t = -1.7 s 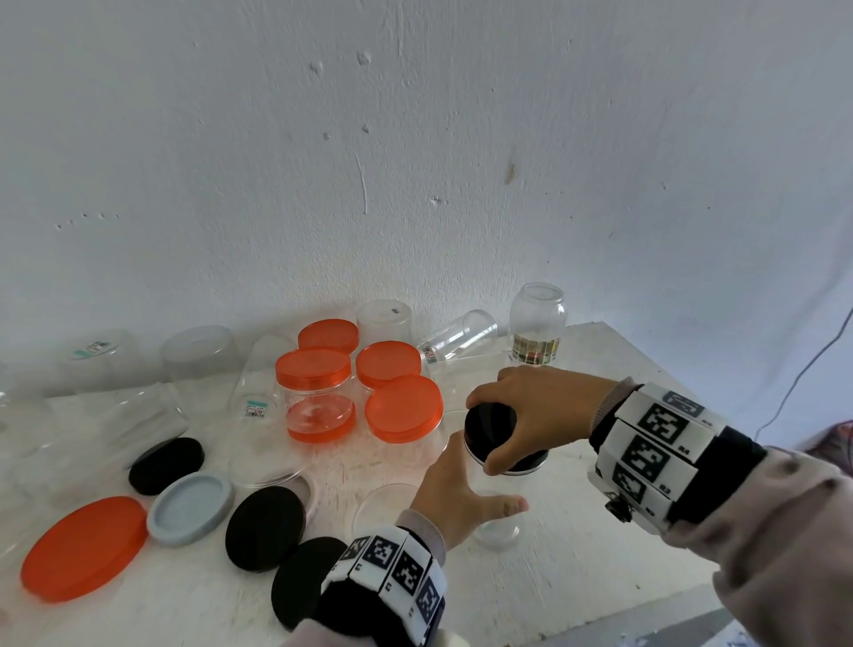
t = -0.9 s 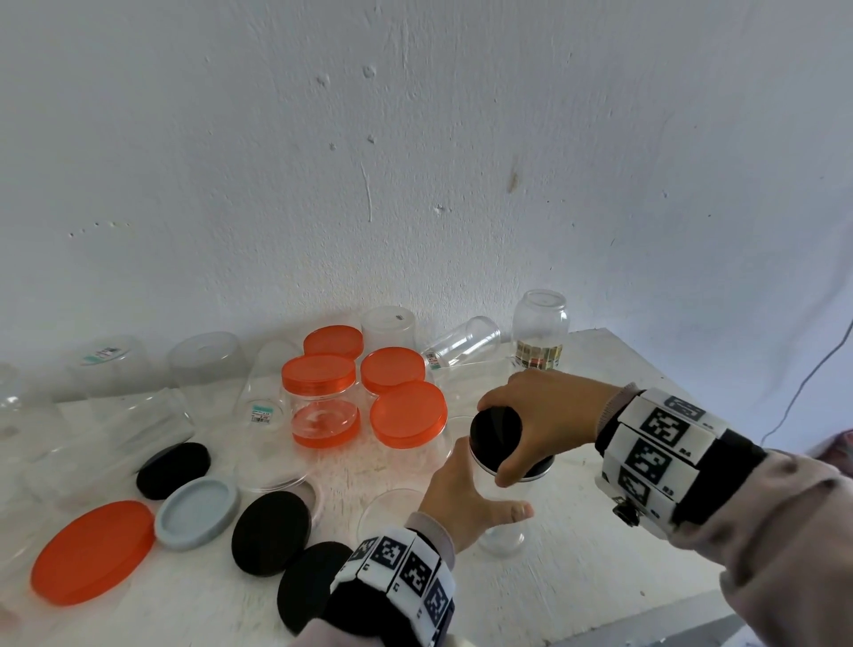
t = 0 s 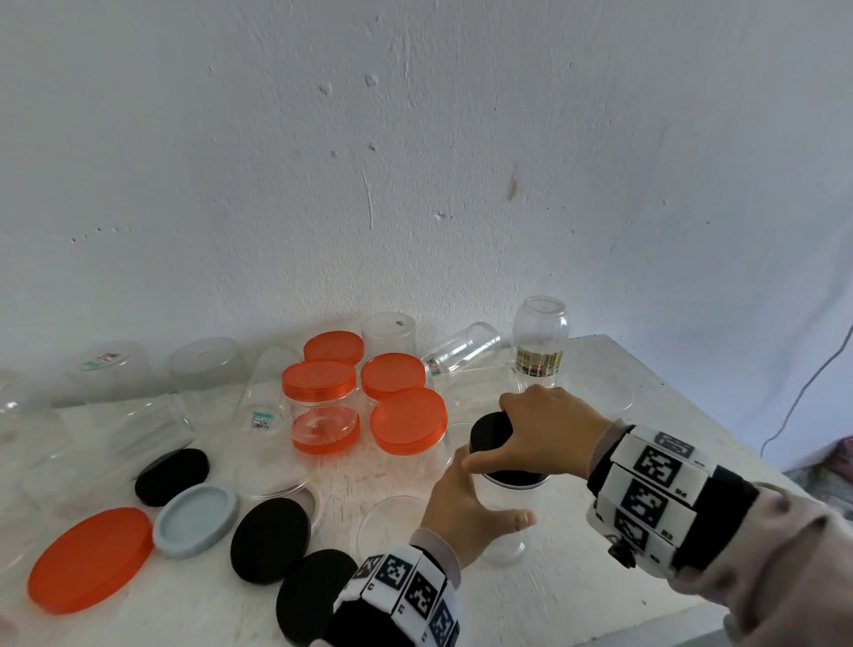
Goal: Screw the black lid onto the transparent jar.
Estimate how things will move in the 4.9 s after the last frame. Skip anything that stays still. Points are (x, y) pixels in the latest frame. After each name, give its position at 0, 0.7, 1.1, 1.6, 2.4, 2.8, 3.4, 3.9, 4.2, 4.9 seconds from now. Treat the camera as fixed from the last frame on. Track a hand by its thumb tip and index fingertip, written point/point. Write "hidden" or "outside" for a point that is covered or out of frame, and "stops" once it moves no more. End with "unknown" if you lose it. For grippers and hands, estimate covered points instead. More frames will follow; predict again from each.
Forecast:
right hand: (458, 465)/(507, 425) (478, 483)/(482, 424) (470, 475)/(485, 410) (478, 482)/(470, 416) (482, 480)/(469, 420) (485, 479)/(472, 411) (488, 483)/(482, 413) (464, 467)/(504, 421) (500, 485)/(462, 415) (487, 485)/(475, 420)

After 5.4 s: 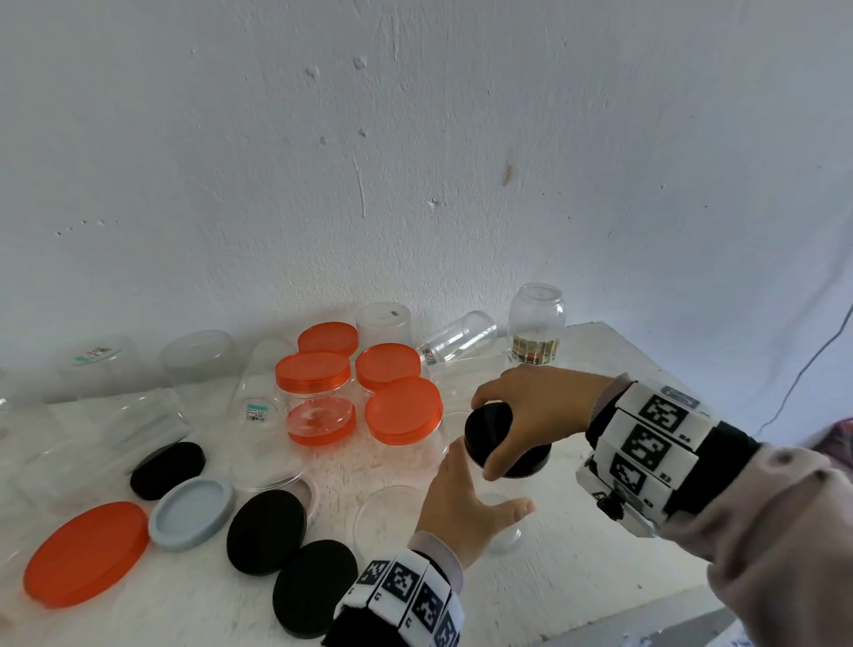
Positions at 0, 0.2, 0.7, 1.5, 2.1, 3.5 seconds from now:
right hand: (476, 473)/(470, 412) (469, 465)/(480, 412) (466, 465)/(484, 412) (491, 480)/(458, 410) (489, 478)/(457, 407) (475, 470)/(473, 401)

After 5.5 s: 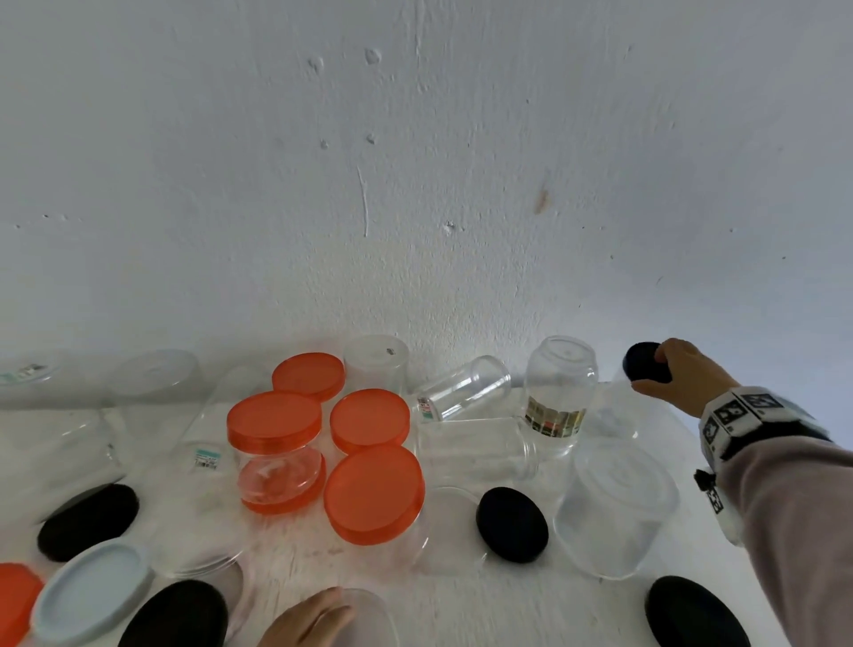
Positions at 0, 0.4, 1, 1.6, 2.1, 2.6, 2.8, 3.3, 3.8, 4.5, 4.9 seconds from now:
transparent plastic jar: (477, 451) (477, 451) (477, 451) (474, 439) (557, 410) (661, 518) (648, 527) (645, 523) (603, 557) (523, 575) (536, 602)
black lid: (512, 524) (512, 524) (512, 524) (512, 524) (512, 524) (512, 531) (506, 539) (489, 521) (458, 503) (515, 515) (533, 536)
right hand: (635, 386)/(660, 363) (625, 375)/(641, 353) (444, 459)/(438, 394) (446, 451)/(460, 397) (544, 438)/(601, 341) (726, 588)/(756, 453) (720, 603)/(739, 475) (729, 615)/(720, 523) outside/(597, 580) outside/(546, 557) outside/(552, 521)

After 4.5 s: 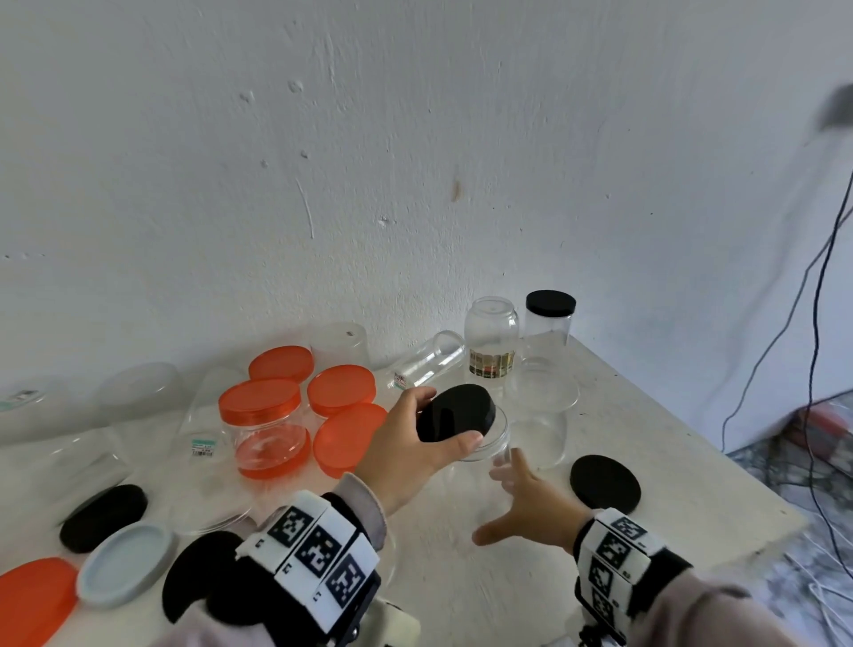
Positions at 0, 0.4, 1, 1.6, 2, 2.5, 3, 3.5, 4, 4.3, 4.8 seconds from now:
transparent plastic jar: (477, 474) (485, 481) (483, 491) stops
black lid: (456, 414) (471, 427) (488, 432) (481, 435) stops
left hand: (478, 431)/(441, 382) (493, 450)/(455, 386) (508, 464)/(465, 381) (513, 493)/(470, 427) (505, 487)/(464, 427) stops
right hand: (469, 536)/(493, 458) (478, 513)/(489, 424) (480, 511)/(489, 416) (464, 471)/(440, 387) (472, 476)/(442, 407) (440, 463)/(465, 411) (448, 467)/(464, 418) (459, 469)/(447, 410) (468, 475)/(443, 412) (454, 469)/(453, 405) (457, 472)/(454, 404)

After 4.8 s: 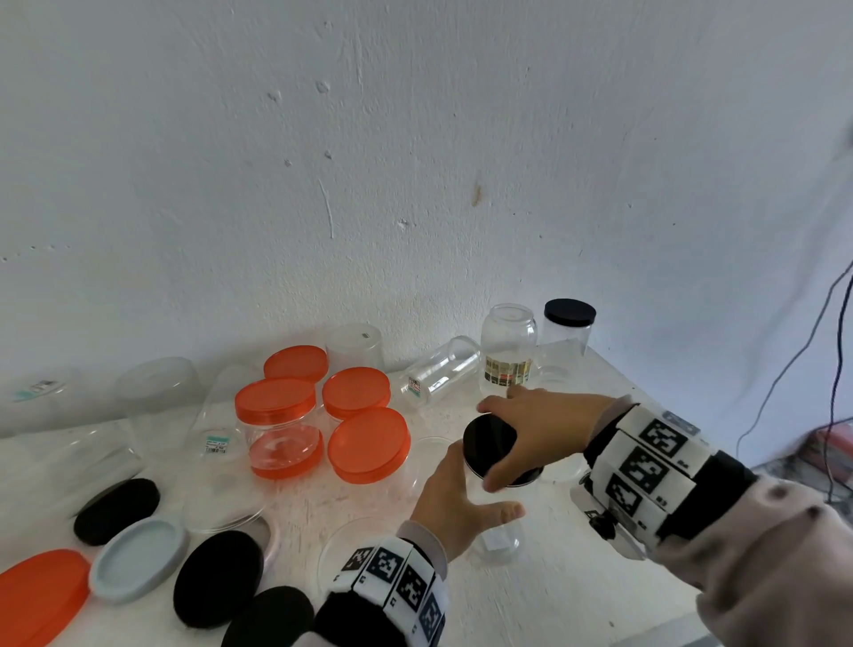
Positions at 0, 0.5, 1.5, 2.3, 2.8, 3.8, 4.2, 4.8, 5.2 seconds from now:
transparent plastic jar: (498, 507) (498, 507) (497, 508) (498, 507) (497, 507) (498, 508) (626, 464) (617, 394) (605, 390)
black lid: (503, 450) (501, 449) (499, 451) (501, 452) (500, 453) (499, 450) (655, 399) (632, 355) (616, 344)
left hand: (525, 500)/(484, 437) (528, 501)/(486, 435) (524, 500)/(487, 434) (525, 499)/(484, 434) (524, 499)/(484, 434) (526, 502)/(489, 432) (424, 453)/(412, 406) (398, 456)/(379, 405) (396, 457)/(378, 405)
right hand: (477, 483)/(472, 412) (472, 473)/(474, 402) (462, 464)/(474, 411) (481, 476)/(465, 410) (474, 475)/(458, 413) (472, 473)/(474, 407) (621, 426)/(619, 369) (605, 369)/(635, 344) (592, 360)/(611, 351)

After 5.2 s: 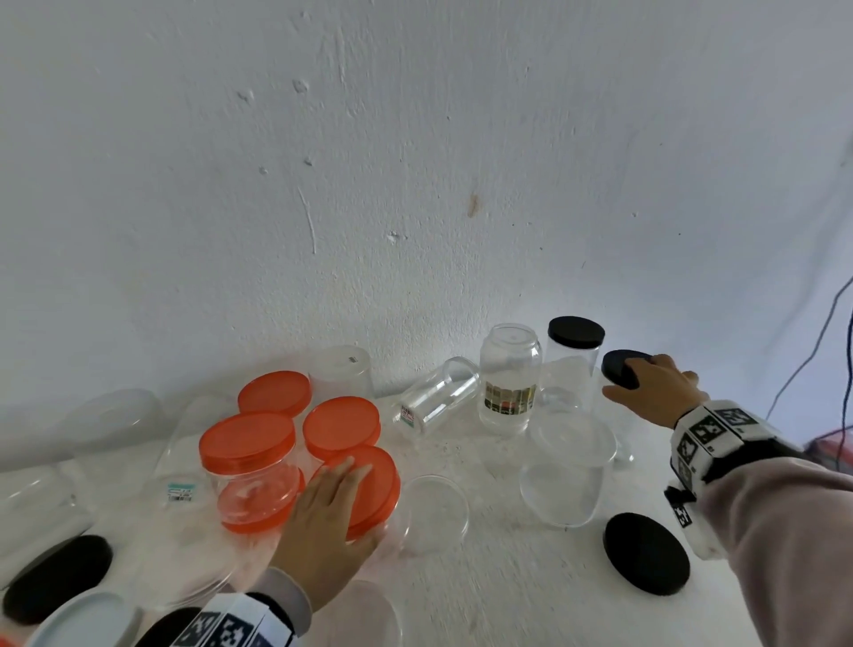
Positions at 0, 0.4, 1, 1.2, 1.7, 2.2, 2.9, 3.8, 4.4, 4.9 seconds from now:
transparent plastic jar: (439, 394) (439, 394) (438, 390) (441, 394) (478, 370) (695, 430) (702, 493) (515, 499) (455, 545) (470, 572)
black lid: (646, 552) (646, 552) (646, 552) (646, 552) (646, 552) (646, 552) (640, 573) (437, 414) (438, 464) (459, 497)
left hand: (387, 511)/(366, 447) (385, 519)/(371, 454) (381, 519)/(365, 455) (381, 517)/(365, 456) (457, 530)/(463, 479) (650, 576)/(637, 520) (658, 609)/(625, 548) (455, 423)/(427, 391) (464, 489)/(431, 428) (490, 531)/(455, 441)
right hand: (605, 389)/(626, 378) (447, 376)/(450, 345) (426, 420)/(396, 384) (433, 422)/(406, 376) (461, 406)/(496, 321) (764, 488)/(799, 396) (778, 573)/(763, 522) (520, 588)/(518, 497) (456, 641)/(463, 516) (453, 609)/(461, 483)

